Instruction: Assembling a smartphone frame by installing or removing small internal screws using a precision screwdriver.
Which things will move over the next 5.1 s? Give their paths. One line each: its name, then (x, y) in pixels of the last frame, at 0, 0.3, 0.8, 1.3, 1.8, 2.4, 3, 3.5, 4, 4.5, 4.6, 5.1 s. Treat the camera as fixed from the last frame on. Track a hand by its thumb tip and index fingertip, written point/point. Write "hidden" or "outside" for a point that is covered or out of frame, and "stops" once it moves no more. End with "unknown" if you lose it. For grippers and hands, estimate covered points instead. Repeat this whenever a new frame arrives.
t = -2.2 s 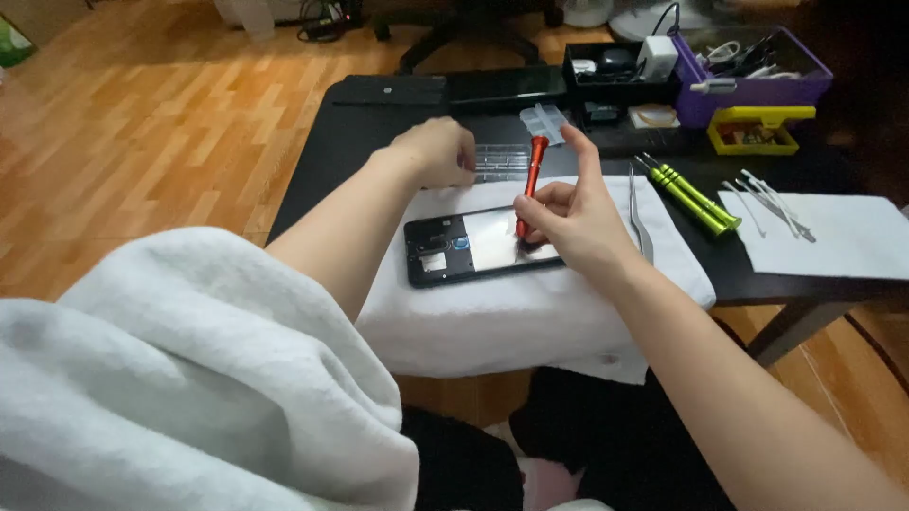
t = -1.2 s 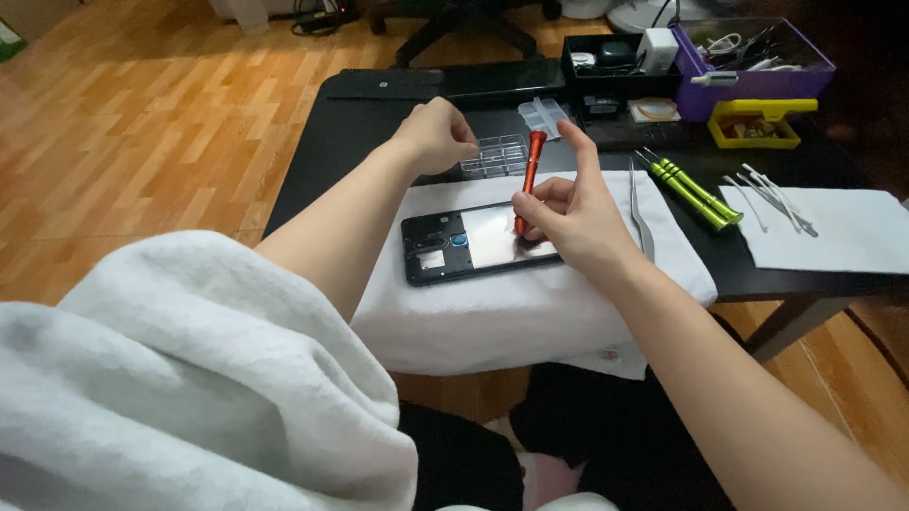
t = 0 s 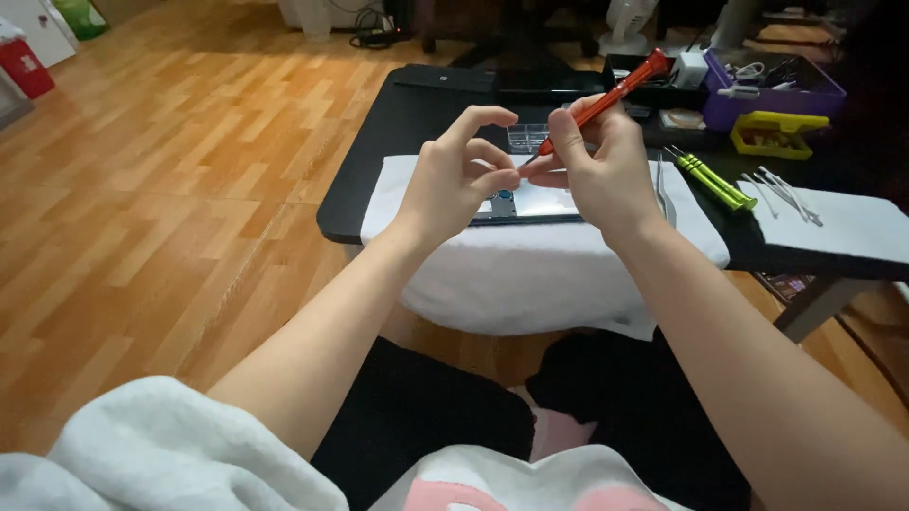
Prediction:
red precision screwdriver: (598, 108) (582, 104) (549, 123) (533, 134) (529, 139) (528, 142) (528, 146) (527, 144) (542, 145) (518, 144) stops
left hand: (522, 178)/(514, 121) (522, 182)/(519, 133) (521, 204)/(526, 157) (507, 177)/(521, 158) (492, 161)/(515, 162) (486, 159)/(510, 161) (484, 160)/(510, 164) (527, 200)/(528, 165) (533, 206)/(530, 184) (525, 207)/(520, 190) (527, 208)/(522, 188) (444, 179)/(474, 172)
right hand: (547, 112)/(556, 123) (535, 119)/(547, 121) (524, 152)/(525, 144) (518, 166)/(515, 154) (514, 170)/(513, 160) (515, 174)/(514, 161) (513, 178)/(512, 167) (517, 173)/(518, 164) (515, 168)/(559, 89) (513, 172)/(520, 79) (515, 173)/(522, 80) (527, 177)/(532, 80)

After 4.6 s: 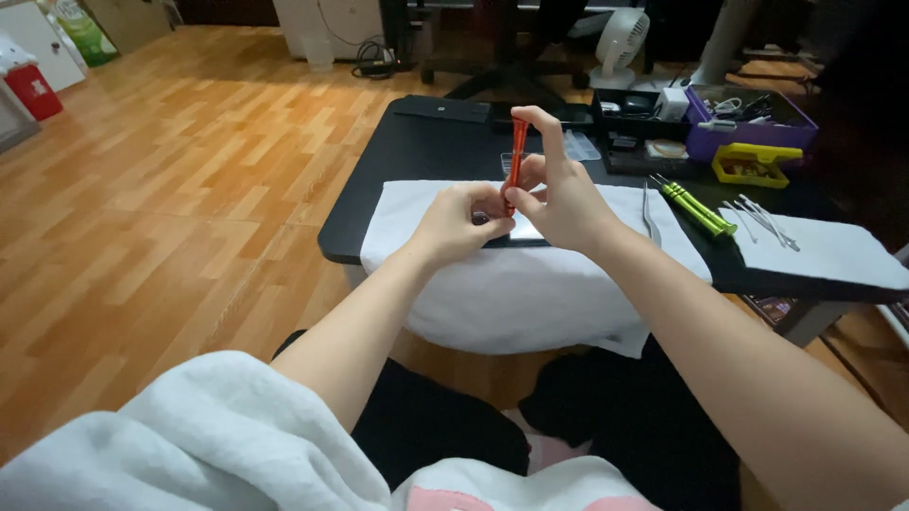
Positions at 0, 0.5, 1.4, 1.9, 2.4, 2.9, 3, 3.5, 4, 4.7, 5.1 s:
left hand: (521, 227)/(516, 209) (442, 201)/(471, 194) (463, 214)/(475, 203) stops
right hand: (509, 195)/(514, 111) (521, 199)/(523, 110) (507, 196)/(524, 108) (508, 198)/(535, 110) (506, 202)/(531, 110) (501, 207)/(514, 112) (508, 213)/(519, 113) (511, 204)/(522, 111) (512, 204)/(518, 112) (521, 204)/(515, 115) (508, 205)/(523, 113)

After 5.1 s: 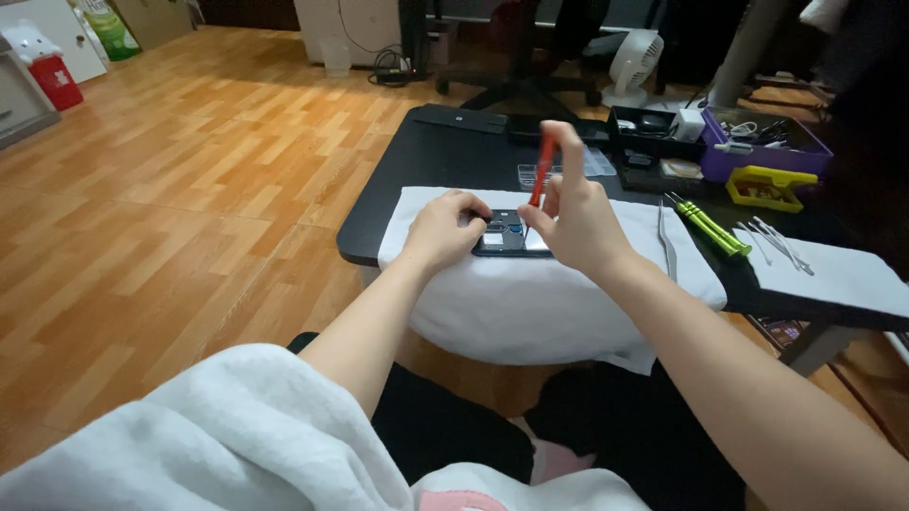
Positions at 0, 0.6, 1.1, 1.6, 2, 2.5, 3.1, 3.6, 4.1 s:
red precision screwdriver: (538, 183) (534, 184) (539, 183) (539, 184) (534, 182) (540, 184) (542, 184) (655, 177) (655, 179)
left hand: (479, 224)/(490, 216) (479, 223)/(489, 216) (478, 223)/(490, 216) (478, 223)/(489, 216) (478, 224)/(490, 216) (478, 224)/(490, 216) (467, 209)/(483, 198) (498, 185)/(516, 192) (524, 176)/(530, 176)
right hand: (526, 217)/(547, 128) (526, 215)/(542, 126) (534, 215)/(548, 129) (521, 210)/(554, 128) (529, 214)/(541, 128) (523, 217)/(552, 130) (526, 212)/(558, 126) (629, 183)/(717, 148) (627, 183)/(702, 144)

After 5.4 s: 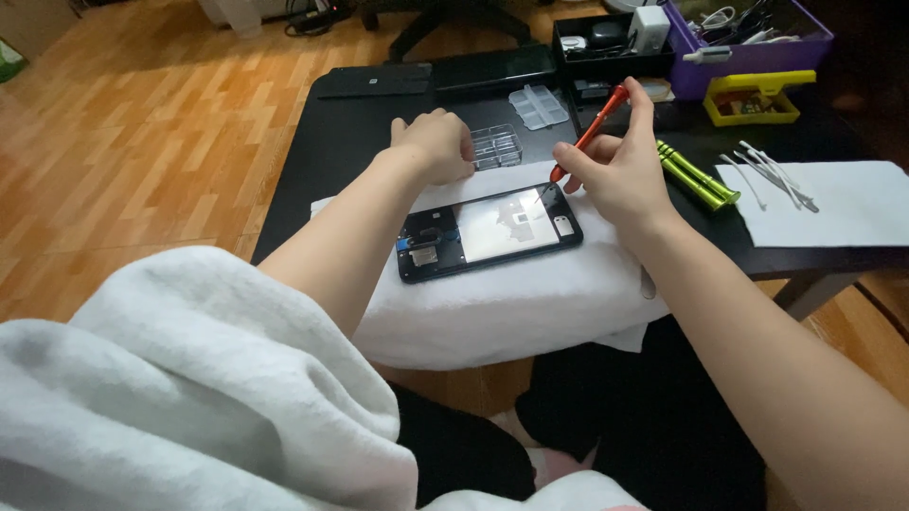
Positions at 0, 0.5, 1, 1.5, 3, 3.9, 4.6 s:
red precision screwdriver: (587, 136) (581, 137) (578, 137) (605, 118) (635, 144) (612, 146) (592, 169)
left hand: (470, 171)/(473, 168) (461, 170)/(472, 172) (475, 165)/(476, 163) (501, 164)/(495, 162) (535, 219)/(535, 205) (560, 240)/(564, 226) (543, 232)/(560, 223)
right hand: (557, 150)/(628, 81) (555, 151)/(625, 81) (550, 149)/(621, 84) (574, 108)/(563, 124) (584, 141)/(573, 145) (563, 178)/(572, 177) (556, 195)/(561, 192)

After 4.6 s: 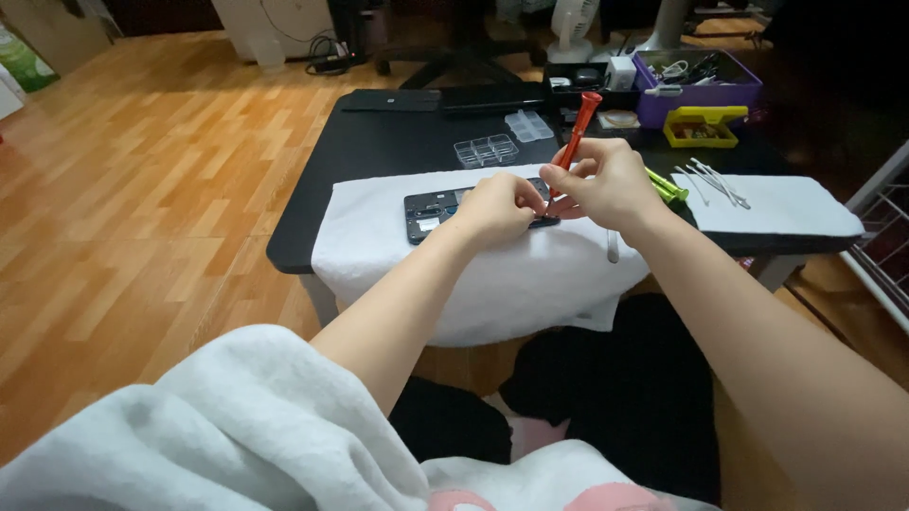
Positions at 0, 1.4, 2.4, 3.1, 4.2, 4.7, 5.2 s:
right hand: (541, 171)/(545, 172) (543, 178)/(555, 121) (536, 172)/(564, 90) (549, 185)/(558, 91) (553, 183)/(570, 90) (548, 189)/(572, 94) (544, 185)/(569, 91)

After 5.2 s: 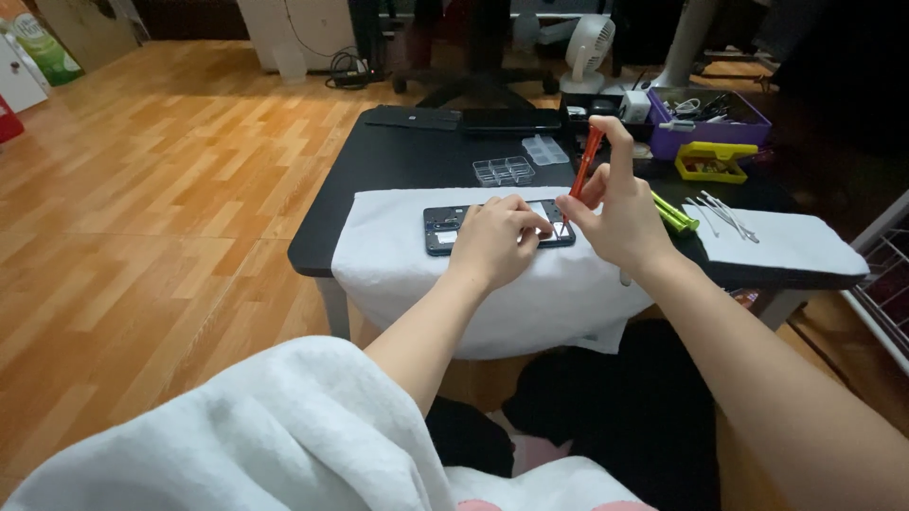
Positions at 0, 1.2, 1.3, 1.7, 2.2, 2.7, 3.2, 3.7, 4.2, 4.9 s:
right hand: (563, 205)/(594, 118) (569, 205)/(575, 119) (567, 200)/(592, 117) (574, 203)/(581, 121) (568, 207)/(592, 122) (578, 207)/(583, 124) (569, 199)/(607, 120) (561, 207)/(594, 124) (566, 207)/(604, 122) (558, 194)/(578, 121)

